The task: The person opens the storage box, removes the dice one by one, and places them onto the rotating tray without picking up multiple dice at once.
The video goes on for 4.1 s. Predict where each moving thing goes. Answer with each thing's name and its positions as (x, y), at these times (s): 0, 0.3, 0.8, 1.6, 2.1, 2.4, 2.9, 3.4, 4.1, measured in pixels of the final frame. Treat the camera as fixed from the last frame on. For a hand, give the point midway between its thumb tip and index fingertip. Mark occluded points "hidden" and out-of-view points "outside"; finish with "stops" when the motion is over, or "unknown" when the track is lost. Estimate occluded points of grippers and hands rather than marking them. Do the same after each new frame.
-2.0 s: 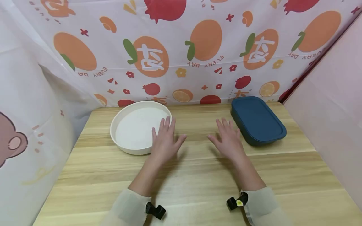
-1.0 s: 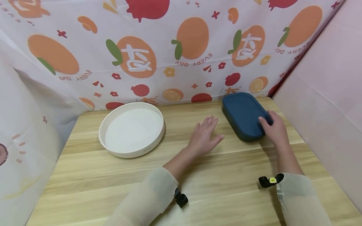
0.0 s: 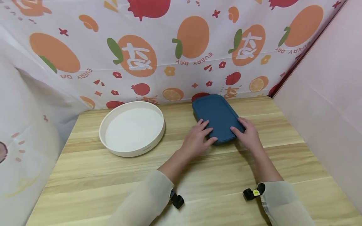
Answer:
dark blue storage box: (217, 122) (205, 123) (198, 124) stops
dark blue box lid: (218, 117) (206, 118) (201, 118) (201, 117) (201, 117) (201, 117) (201, 116) (202, 115) (218, 101)
left hand: (205, 134) (192, 135) (183, 134) (179, 136) (179, 136) (179, 136) (180, 138) (184, 140) (185, 140)
right hand: (226, 122) (213, 124) (192, 135) (184, 141) (184, 141) (184, 141) (185, 138) (188, 136) (228, 115)

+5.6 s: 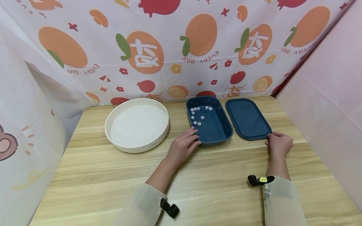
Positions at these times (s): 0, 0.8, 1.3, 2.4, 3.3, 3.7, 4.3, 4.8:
left hand: (191, 141) (191, 141) (184, 137) (115, 148) stops
right hand: (262, 134) (258, 126) (224, 114) (206, 120) (197, 116) (196, 114) (193, 119) (190, 115)

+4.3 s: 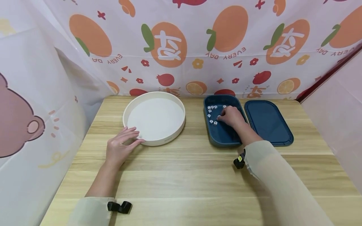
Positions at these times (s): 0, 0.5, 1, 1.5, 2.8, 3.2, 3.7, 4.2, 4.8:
small white die: (219, 117) (218, 112) (216, 105) (200, 105) (188, 109) (184, 111) (170, 115) (161, 122) (163, 128)
right hand: (210, 118) (208, 113) (206, 105) (190, 105) (177, 111) (173, 113) (159, 117) (149, 124) (153, 132)

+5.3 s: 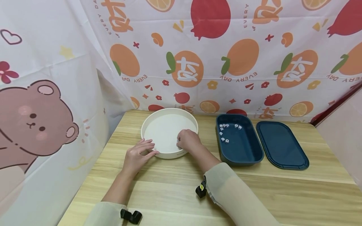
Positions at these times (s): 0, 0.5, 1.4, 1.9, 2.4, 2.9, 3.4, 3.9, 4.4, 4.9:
small white die: (227, 141) (227, 141) (227, 141) (227, 141) (227, 141) (228, 140) (226, 132) (219, 125) (195, 129) (184, 132)
right hand: (168, 143) (169, 135) (209, 127) (217, 137) (217, 140) (218, 142) (217, 131) (208, 124) (184, 129) (172, 133)

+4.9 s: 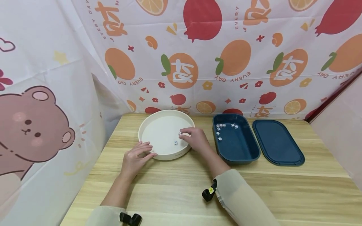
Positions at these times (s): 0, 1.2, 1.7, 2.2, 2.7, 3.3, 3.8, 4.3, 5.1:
small white die: (180, 133) (180, 140) stops
small white die: (220, 139) (220, 139) (220, 139) (220, 139) (220, 139) (220, 139) (220, 137) (220, 135) (213, 123)
right hand: (169, 134) (169, 140) (168, 138) (172, 133) (195, 120) (211, 137) (211, 139) (211, 137) (203, 123)

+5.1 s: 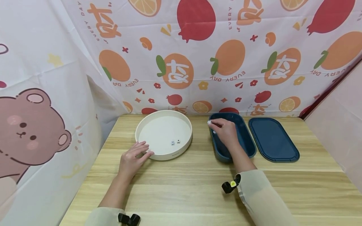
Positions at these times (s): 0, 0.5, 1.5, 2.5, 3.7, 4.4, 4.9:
small white die: (209, 122) (187, 128) (166, 145) stops
right hand: (199, 123) (178, 128) (155, 145) (156, 143) (200, 119) (206, 133) (206, 133)

